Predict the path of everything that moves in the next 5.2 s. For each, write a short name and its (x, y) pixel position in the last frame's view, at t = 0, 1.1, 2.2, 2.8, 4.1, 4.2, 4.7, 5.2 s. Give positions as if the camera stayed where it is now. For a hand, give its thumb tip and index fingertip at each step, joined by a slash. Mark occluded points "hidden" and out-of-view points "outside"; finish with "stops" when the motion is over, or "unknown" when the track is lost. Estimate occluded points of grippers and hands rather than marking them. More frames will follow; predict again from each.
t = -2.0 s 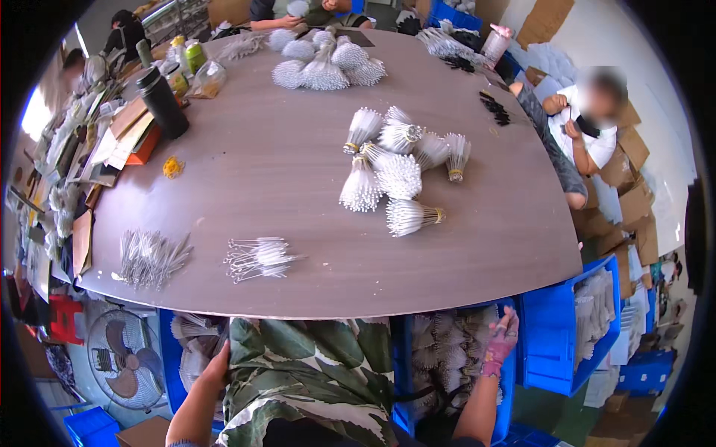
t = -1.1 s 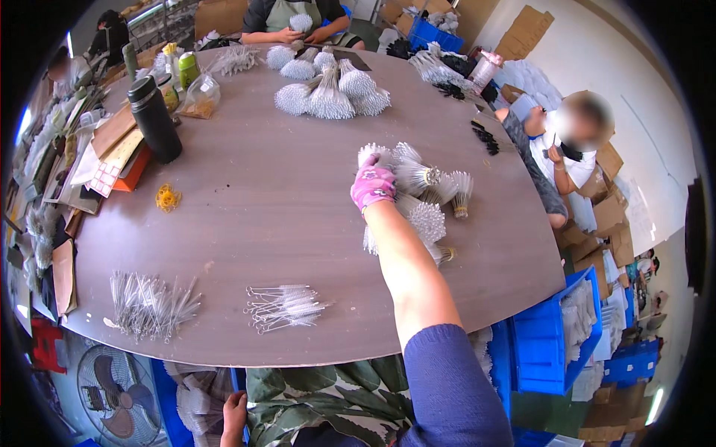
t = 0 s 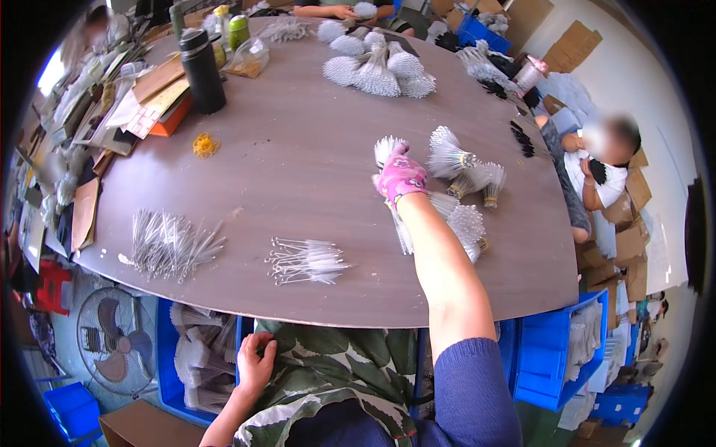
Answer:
banded bundle of white wire brushes: (389, 154) (298, 325) (303, 325) (303, 324) (302, 326) (303, 325) (299, 324) (308, 326)
small thread snips with teal handle: hidden hidden (329, 317) (330, 315) hidden hidden (275, 237) (309, 317)
single thin wire brush: hidden hidden hidden hidden (308, 274) (261, 259) hidden hidden
left hand: (273, 344)/(269, 340) (323, 345)/(321, 318) (324, 342)/(326, 320) (324, 342)/(328, 319) (324, 343)/(327, 322) (324, 343)/(325, 317) (316, 335)/(317, 318) (321, 331)/(314, 314)
right hand: (377, 177)/(407, 152) (323, 295)/(318, 290) (329, 321)/(322, 310) (333, 325)/(320, 309) (337, 261)/(336, 259) (287, 235)/(287, 230) (265, 252)/(262, 245) (312, 325)/(303, 309)

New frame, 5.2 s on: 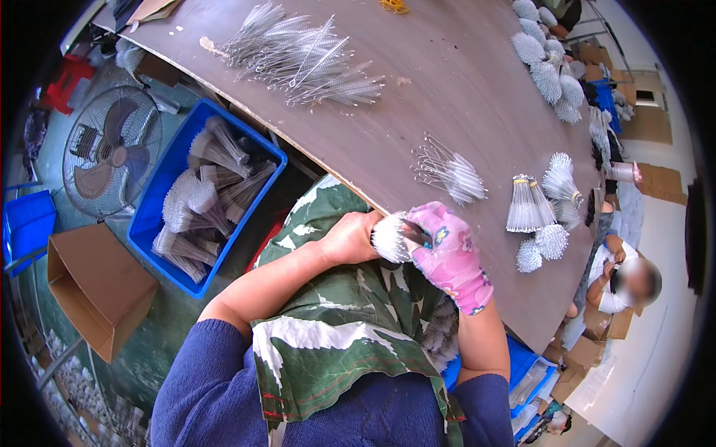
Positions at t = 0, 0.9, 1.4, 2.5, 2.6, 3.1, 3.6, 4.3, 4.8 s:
banded bundle of white wire brushes: (389, 238) (395, 237) (390, 236) (433, 251) (439, 247) (472, 229) (464, 227) (402, 238) (400, 243)
small thread snips with teal handle: (415, 234) (478, 246) (417, 257) (469, 203) (484, 215) (536, 262) (505, 267) (449, 281) (445, 295)
left hand: (390, 249)/(389, 227) (389, 251)/(387, 233) (389, 253)/(385, 236) (437, 278)/(447, 254) (450, 272)/(466, 249) (468, 263)/(468, 243) (464, 264)/(457, 252) (409, 266)/(405, 262) (405, 269)/(405, 268)
right hand: (413, 243)/(413, 221) (460, 232)/(468, 222) (405, 260)/(411, 242) (464, 208)/(470, 183) (459, 213)/(465, 188) (521, 247)/(526, 241) (488, 257)/(501, 250) (439, 261)/(440, 255) (451, 270)/(447, 260)

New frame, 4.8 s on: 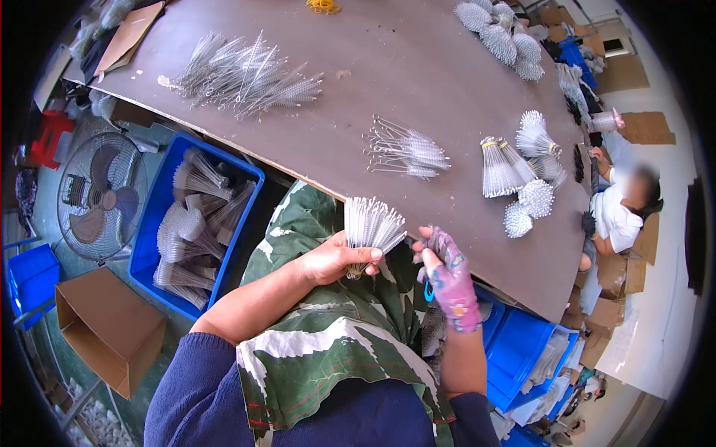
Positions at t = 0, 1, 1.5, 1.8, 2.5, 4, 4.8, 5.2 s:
small thread snips with teal handle: (430, 274) (412, 240) hidden hidden hidden (424, 247) (433, 240) (435, 237)
right hand: (430, 246)/(424, 237) (418, 239)/(412, 255) (415, 243)/(415, 250) (424, 248)/(422, 266) (411, 244)/(409, 246) (410, 243)/(410, 244) (424, 237)/(429, 233) (411, 235)/(410, 235)

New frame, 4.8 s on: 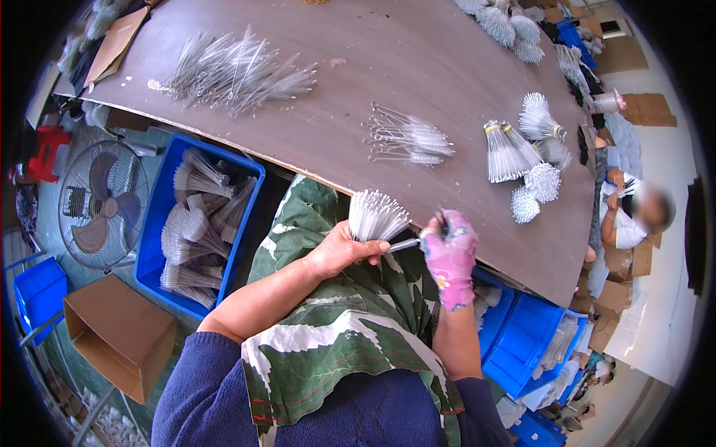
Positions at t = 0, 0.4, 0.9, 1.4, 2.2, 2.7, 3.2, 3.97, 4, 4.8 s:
small thread snips with teal handle: (443, 227) (445, 224) (431, 216) (433, 215) (438, 215) (415, 220) (426, 206) (408, 210) (417, 209) (436, 219)
left hand: (386, 248)/(385, 243) (389, 235)/(386, 237) (390, 240)/(392, 232) (388, 236)/(388, 221) (388, 239)/(393, 217) (389, 242)/(392, 211) (389, 242)/(391, 208) (387, 243)/(389, 213) (387, 244)/(389, 213) (384, 242)/(383, 218)
right hand: (433, 224)/(438, 219) (420, 223)/(419, 222) (409, 215)/(415, 212) (456, 190)/(458, 187) (431, 219)/(427, 214) (406, 225)/(404, 214) (410, 212)/(410, 205) (401, 212)/(397, 192) (398, 208)/(399, 194) (409, 218)/(414, 210)

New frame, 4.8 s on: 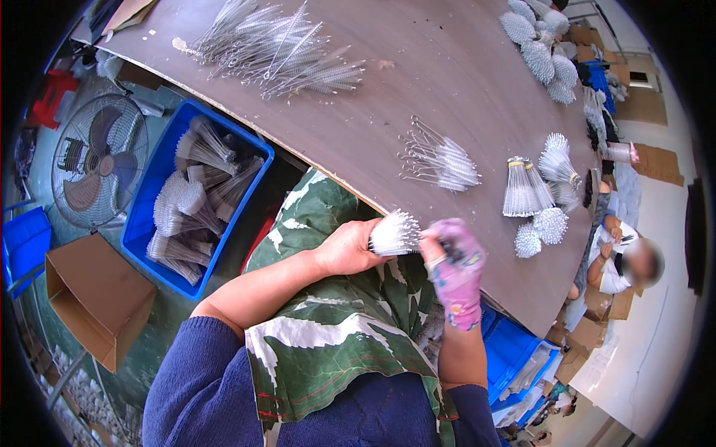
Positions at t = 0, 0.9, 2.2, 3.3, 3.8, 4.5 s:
small thread snips with teal handle: (450, 248) (481, 235) (436, 185) (412, 241) (422, 236) (404, 80)
right hand: (424, 242)/(431, 236) (490, 203)/(483, 204) (421, 180)/(410, 174) (406, 247)/(408, 220) (407, 233)/(411, 218) (386, 61)/(379, 64)

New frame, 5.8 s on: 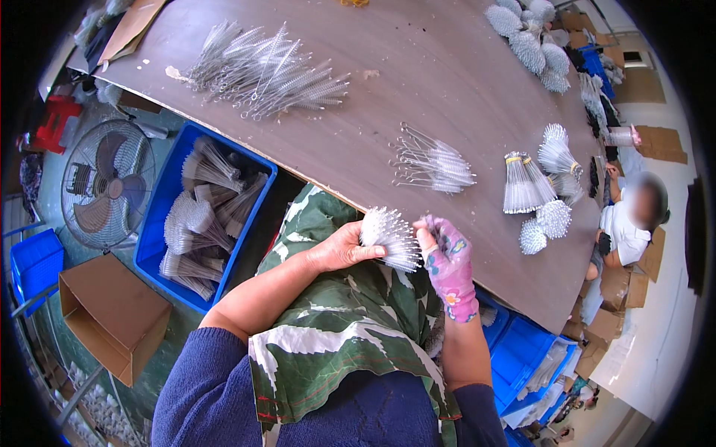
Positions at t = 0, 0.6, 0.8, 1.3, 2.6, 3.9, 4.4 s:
banded bundle of white wire brushes: (388, 237) (386, 239) (383, 240) (382, 239) (390, 244) (389, 251) (391, 262)
small thread snips with teal handle: (433, 232) (420, 219) (422, 228) (423, 225) (414, 220) (462, 208) (416, 227)
left hand: (385, 252)/(394, 232) (382, 245)/(383, 215) (378, 240)/(382, 216) (377, 239)/(387, 238) (387, 242)/(393, 232) (375, 226)/(373, 246) (382, 243)/(376, 254)
right hand: (421, 233)/(419, 227) (409, 223)/(405, 210) (410, 230)/(408, 215) (412, 225)/(414, 215) (411, 222)/(417, 210) (447, 203)/(445, 189) (408, 237)/(411, 219)

